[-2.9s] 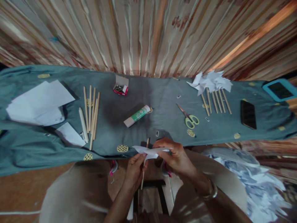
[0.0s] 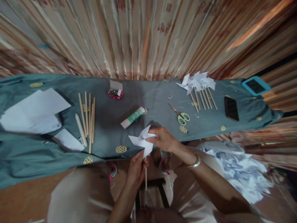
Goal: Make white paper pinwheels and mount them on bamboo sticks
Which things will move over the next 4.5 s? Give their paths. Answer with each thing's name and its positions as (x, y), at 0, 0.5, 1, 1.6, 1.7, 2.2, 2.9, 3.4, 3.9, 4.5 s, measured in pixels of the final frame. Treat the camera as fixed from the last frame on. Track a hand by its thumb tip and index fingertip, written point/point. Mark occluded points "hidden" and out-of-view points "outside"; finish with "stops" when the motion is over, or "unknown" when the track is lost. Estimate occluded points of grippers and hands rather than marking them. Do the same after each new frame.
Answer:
bamboo stick: (146, 166) (146, 172) (145, 173) (145, 173) (145, 173) (145, 174) (150, 169) (155, 169) (156, 167) (148, 170)
left hand: (149, 152)/(148, 153) (150, 154)/(148, 153) (149, 155)/(149, 151) (150, 155)/(149, 151) (149, 155)/(149, 151) (149, 154)/(149, 150) (153, 164)/(150, 157) (156, 162)/(154, 157) (158, 161)/(155, 156) (152, 163)/(149, 158)

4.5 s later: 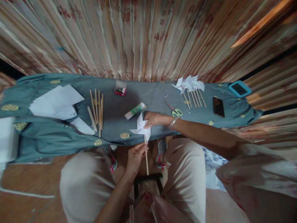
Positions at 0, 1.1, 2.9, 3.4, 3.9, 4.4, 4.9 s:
white paper pinwheel: (142, 128) (148, 117) (154, 137) (155, 135) (154, 136) (151, 133) (149, 133)
bamboo stick: (146, 152) (147, 139) hidden hidden hidden (148, 154) (150, 155)
left hand: (149, 145)/(147, 143) (151, 135)/(149, 133) (145, 150)/(146, 156) (145, 152)/(146, 157) unknown
right hand: (145, 129)/(147, 128) (148, 116)/(148, 114) (160, 135)/(156, 131) (162, 133)/(156, 131) (160, 134)/(157, 132) (154, 133)/(153, 134) (153, 131)/(151, 129)

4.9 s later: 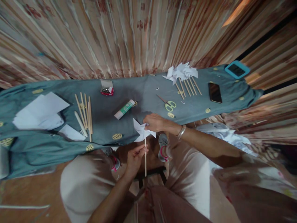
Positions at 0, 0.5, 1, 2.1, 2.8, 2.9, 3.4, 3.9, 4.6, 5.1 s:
white paper pinwheel: (142, 131) (143, 131) (143, 130) (144, 131) (143, 130) (143, 130) (143, 126) (140, 94) (137, 89) (137, 89)
bamboo stick: (145, 153) (148, 153) (147, 153) (137, 153) (151, 149) (150, 149) (146, 151) (141, 119) (139, 113) (139, 112)
left hand: (147, 147)/(147, 145) (149, 147)/(150, 145) (149, 146)/(149, 146) (142, 145)/(142, 145) (152, 145)/(152, 144) (152, 146)/(151, 144) (148, 145)/(148, 143) (145, 114)/(143, 114) (141, 109)/(140, 109) (142, 109)/(140, 108)
right hand: (146, 128)/(145, 126) (146, 129)/(144, 124) (146, 129)/(146, 125) (147, 129)/(146, 126) (146, 129)/(145, 126) (146, 129)/(146, 126) (143, 126)/(147, 125) (158, 91)/(150, 96) (144, 94)/(144, 97) (147, 93)/(145, 95)

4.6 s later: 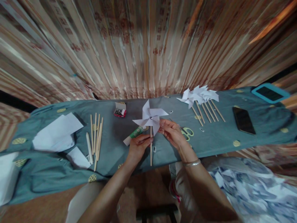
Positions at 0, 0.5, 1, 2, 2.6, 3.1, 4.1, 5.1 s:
right hand: (160, 124)/(158, 125) (163, 123)/(159, 122) (166, 118)/(165, 121) (162, 120)/(161, 124) (156, 126)/(155, 129) (171, 117)/(169, 119) (165, 120)/(165, 125) (158, 126)/(158, 126)

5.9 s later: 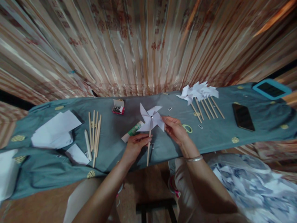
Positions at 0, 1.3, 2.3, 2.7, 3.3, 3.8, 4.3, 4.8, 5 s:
white paper pinwheel: (151, 117) (149, 116) (156, 120) (154, 118) (152, 117) (151, 117) (149, 115) (157, 120) (156, 120)
right hand: (162, 118)/(161, 121) (154, 125)/(153, 126) (165, 119)/(165, 122) (163, 120)/(162, 122) (160, 122)/(159, 124) (157, 124)/(156, 126) (172, 115)/(170, 122) (169, 116)/(169, 123) (169, 116)/(169, 124)

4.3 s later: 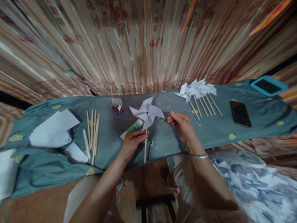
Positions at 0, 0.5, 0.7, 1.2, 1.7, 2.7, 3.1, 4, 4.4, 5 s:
white paper pinwheel: (147, 113) (155, 118) (154, 118) (153, 116) (150, 115) (148, 115) (145, 113) (152, 117) (151, 116) (149, 115)
left hand: (150, 135)/(148, 132) (154, 140)/(153, 137) (154, 140)/(153, 136) (153, 138)/(152, 135) (152, 137)/(151, 134) (152, 136)/(150, 133) (149, 134)/(148, 131) (153, 139)/(152, 136) (153, 138)/(152, 135) (152, 136)/(150, 134)
right hand: (169, 112)/(167, 119) (167, 113)/(166, 121) (166, 114)/(167, 122) (163, 116)/(164, 123) (160, 119)/(160, 123) (153, 124)/(153, 126) (161, 121)/(160, 128) (162, 118)/(163, 122) (160, 120)/(160, 122) (156, 121)/(157, 124)

